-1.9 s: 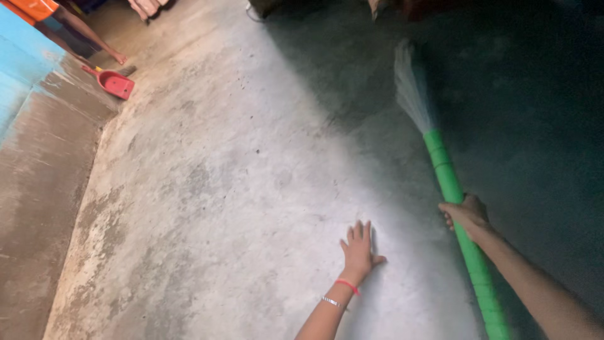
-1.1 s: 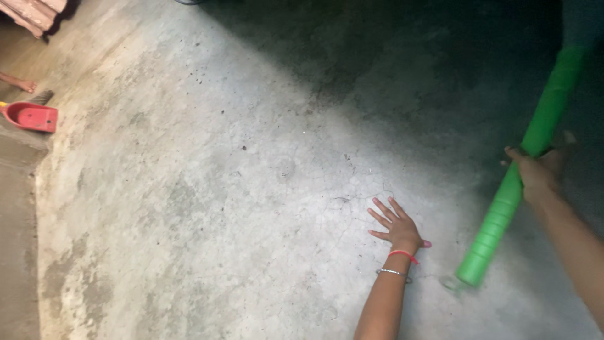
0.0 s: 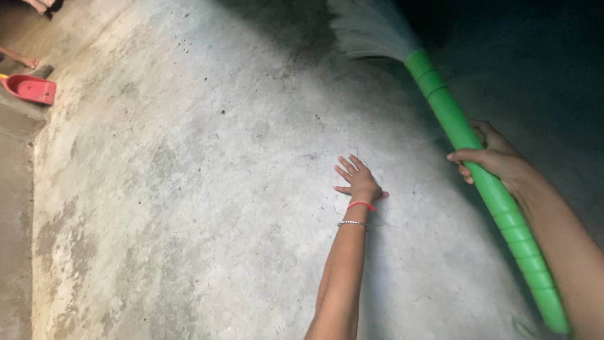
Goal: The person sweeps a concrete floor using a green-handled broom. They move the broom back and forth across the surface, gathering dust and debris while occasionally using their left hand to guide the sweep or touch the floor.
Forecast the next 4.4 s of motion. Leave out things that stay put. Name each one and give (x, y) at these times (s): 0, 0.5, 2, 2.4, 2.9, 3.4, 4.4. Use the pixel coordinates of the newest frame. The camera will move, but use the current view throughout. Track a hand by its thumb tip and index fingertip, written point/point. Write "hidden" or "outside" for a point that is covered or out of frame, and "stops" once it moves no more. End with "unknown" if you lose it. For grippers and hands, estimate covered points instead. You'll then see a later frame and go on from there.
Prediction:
green-handled broom: (440, 99) (524, 160) (393, 258) (315, 245) (296, 191) (451, 209) (401, 107)
left hand: (389, 194)/(348, 155) (401, 203)/(395, 203) (309, 324)/(299, 311) (262, 308)/(249, 298) (284, 278)/(301, 297) (338, 293)/(325, 239) (329, 267)/(322, 235)
right hand: (451, 160)/(464, 125) (505, 216)/(528, 199) (334, 296)/(342, 303) (358, 288)/(358, 294) (321, 288)/(334, 269) (417, 269)/(435, 266) (398, 209)/(406, 195)

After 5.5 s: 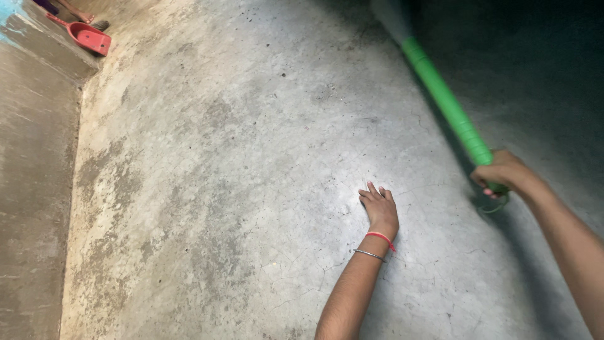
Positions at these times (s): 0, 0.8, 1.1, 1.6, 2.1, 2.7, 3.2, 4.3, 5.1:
green-handled broom: (425, 69) (567, 69) (563, 68) (472, 55) (394, 78) (468, 76) (433, 124) (509, 107) (382, 145)
left hand: (387, 211)/(379, 186) (385, 208)/(378, 186) (385, 208)/(378, 186) (385, 208)/(379, 186) (384, 205)/(379, 184) (382, 212)/(379, 185) (434, 199)/(412, 197) (396, 235)/(383, 184) (393, 235)/(384, 186)
right hand: (479, 181)/(484, 169) (517, 167)/(526, 163) (528, 162)/(536, 160) (491, 142)/(502, 136) (462, 183)/(464, 160) (440, 224)/(454, 202) (404, 258)/(406, 251) (465, 217)/(483, 206) (421, 259)/(420, 233)

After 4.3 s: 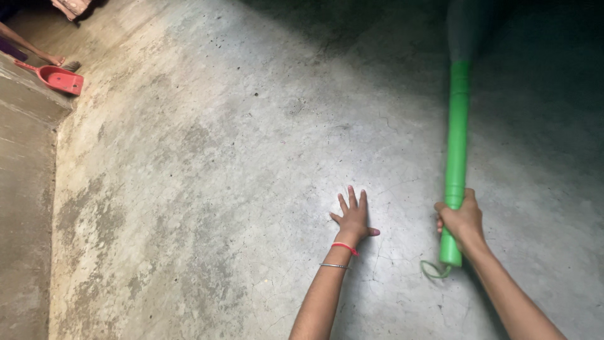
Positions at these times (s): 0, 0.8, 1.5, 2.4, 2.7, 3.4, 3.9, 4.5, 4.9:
green-handled broom: (459, 102) (352, 151) (432, 151) (393, 145) (452, 126) (362, 124) (359, 128) (458, 63) (400, 55)
left hand: (379, 235)/(361, 189) (378, 236)/(363, 190) (379, 235)/(363, 190) (380, 233)/(339, 200) (380, 233)/(339, 200) (379, 234)/(339, 200) (380, 232)/(340, 199) (372, 229)/(340, 196) (366, 218)/(341, 197)
right hand: (437, 209)/(452, 196) (402, 255)/(400, 230) (435, 274)/(443, 257) (433, 274)/(438, 248) (451, 245)/(458, 226) (405, 209)/(405, 196) (428, 225)/(426, 207) (457, 150)/(463, 150) (426, 129)/(432, 130)

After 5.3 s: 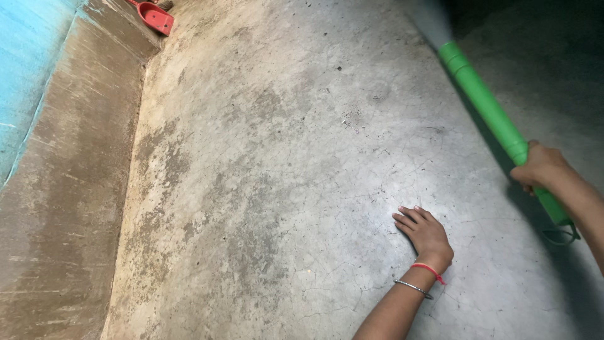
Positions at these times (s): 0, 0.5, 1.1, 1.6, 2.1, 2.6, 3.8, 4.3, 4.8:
green-handled broom: (469, 82) (479, 104) (532, 150) (533, 229) outside outside outside (520, 312) outside
left hand: (438, 247)/(413, 208) (437, 240)/(414, 207) (430, 234)/(416, 207) (448, 250)/(421, 219) outside outside outside (463, 331)/(435, 303) outside
right hand: (522, 177)/(535, 154) (515, 239)/(530, 216) (510, 288)/(536, 267) outside outside outside outside outside outside

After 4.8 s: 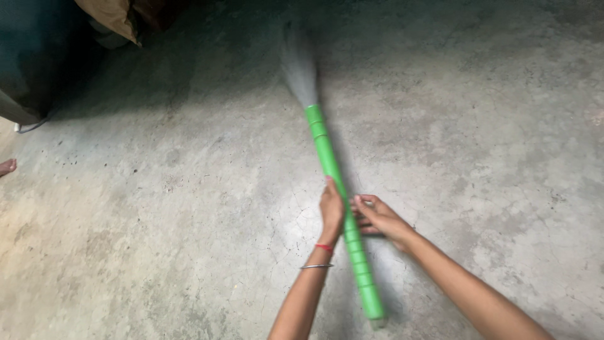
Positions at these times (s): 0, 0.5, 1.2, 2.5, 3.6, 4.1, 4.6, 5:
green-handled broom: (324, 147) (411, 106) (504, 105) (380, 132) (504, 108) (426, 120) (360, 145) (436, 102)
left hand: (328, 180)/(341, 189) (381, 220)/(363, 177) (378, 220)/(362, 174) (412, 164)/(399, 139) (372, 202)/(363, 164) stops
right hand: (358, 199)/(358, 199) (412, 196)/(430, 177) (461, 181)/(485, 170) (390, 206)/(398, 183) (466, 187)/(486, 175) (419, 200)/(432, 183) (387, 213)/(388, 198) (424, 190)/(441, 177)

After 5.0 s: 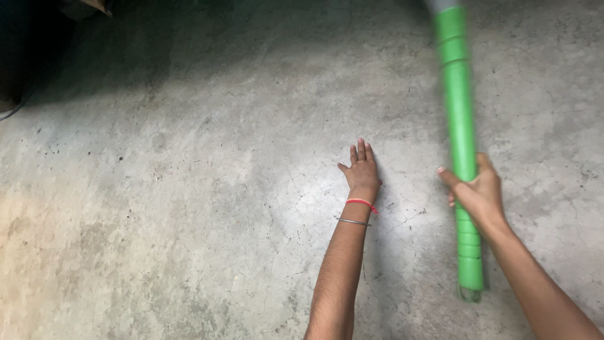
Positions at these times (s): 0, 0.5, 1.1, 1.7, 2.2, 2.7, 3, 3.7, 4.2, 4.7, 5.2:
green-handled broom: (456, 68) (586, 97) (451, 94) (424, 100) (567, 133) (470, 119) (483, 110) outside (577, 109) (476, 124) (479, 78)
left hand: (376, 183)/(366, 143) (378, 183)/(366, 142) (379, 184)/(366, 142) (369, 173)/(365, 142) (368, 173)/(365, 142) (370, 163)/(364, 142) (375, 156)/(365, 140) (367, 162)/(364, 142) stops
right hand: (439, 174)/(458, 157) (511, 174)/(534, 165) (439, 188)/(452, 165) (422, 212)/(430, 187) (478, 215)/(505, 199) (433, 215)/(442, 201) (470, 220)/(480, 188) outside (542, 216)/(560, 198) (471, 220)/(483, 197) (494, 189)/(508, 152)

